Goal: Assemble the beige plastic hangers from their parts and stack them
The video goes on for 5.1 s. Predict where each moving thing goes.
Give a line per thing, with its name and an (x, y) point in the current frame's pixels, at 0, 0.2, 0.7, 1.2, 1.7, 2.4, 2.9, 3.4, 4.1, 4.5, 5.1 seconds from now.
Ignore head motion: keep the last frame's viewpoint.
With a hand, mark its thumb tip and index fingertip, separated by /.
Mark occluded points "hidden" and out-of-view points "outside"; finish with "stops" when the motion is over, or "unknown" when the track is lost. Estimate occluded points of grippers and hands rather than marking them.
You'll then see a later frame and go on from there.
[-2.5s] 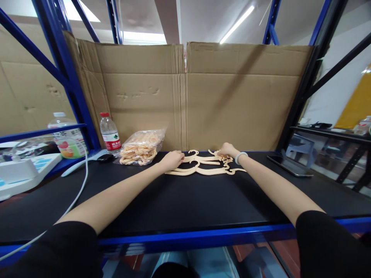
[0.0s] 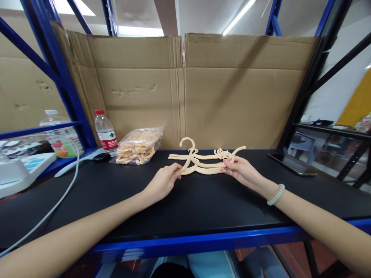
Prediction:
beige plastic hanger body: (191, 157) (188, 157) (193, 167) (194, 168) (195, 167) (195, 167) (195, 167) (194, 168) stops
beige hanger end piece: (233, 154) (235, 153) (237, 167) (236, 168) (234, 167) (233, 168) (234, 166) (233, 168) (231, 166) stops
left hand: (179, 173)/(182, 174) (178, 170)/(181, 170) (176, 172)/(179, 175) (177, 177)/(181, 179) (176, 179)/(183, 170) (175, 177)/(183, 171) (175, 176)/(183, 171) (174, 177)/(183, 172) (171, 175)/(178, 169) (172, 173)/(177, 166) (168, 163)/(170, 159)
right hand: (223, 163)/(225, 162) (226, 159)/(226, 157) (235, 162)/(238, 160) (238, 168)/(239, 167) (231, 173)/(228, 168) (227, 177)/(222, 167) (233, 176)/(227, 164) (230, 176)/(226, 170) (228, 176)/(225, 169) (232, 157)/(232, 159) (233, 159)/(240, 160)

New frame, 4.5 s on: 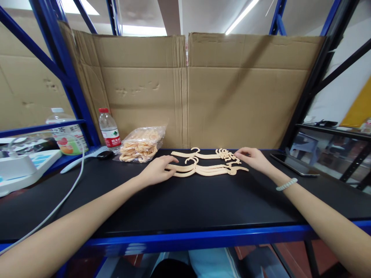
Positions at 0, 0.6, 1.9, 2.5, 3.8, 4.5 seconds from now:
beige plastic hanger body: (197, 155) (197, 155) (198, 156) (199, 156) (193, 163) (193, 166)
beige hanger end piece: hidden (234, 155) (237, 154) (248, 136) (235, 163) (233, 164)
left hand: (175, 171)/(179, 165) (171, 161)/(173, 157) (186, 156)/(187, 155) (191, 154)/(190, 154) (185, 172)/(187, 173) (186, 174)/(186, 175)
right hand: (234, 157)/(234, 158) (235, 159)/(242, 160) (233, 154)/(242, 154) (237, 136)/(241, 139) (231, 170)/(232, 169) (231, 172)/(231, 171)

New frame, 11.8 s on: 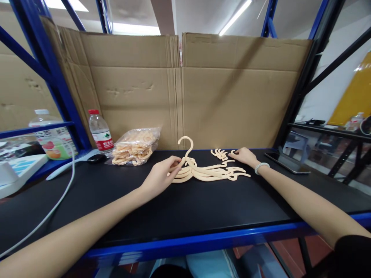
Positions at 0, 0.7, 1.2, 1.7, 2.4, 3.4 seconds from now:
beige plastic hanger body: (185, 158) (183, 163) (182, 164) (184, 165) (183, 163) (194, 169)
beige hanger end piece: (234, 153) (232, 148) (230, 158) (226, 161) (229, 158) (236, 170)
left hand: (182, 168)/(183, 164) (179, 171)/(179, 168) (179, 171)/(179, 168) (180, 172)/(180, 170) (181, 171)/(181, 166) (180, 185)/(181, 184)
right hand: (232, 154)/(237, 160) (224, 161)/(223, 158) (220, 167)/(222, 167) (220, 171)/(220, 170) (218, 167)/(218, 167) (240, 173)/(243, 173)

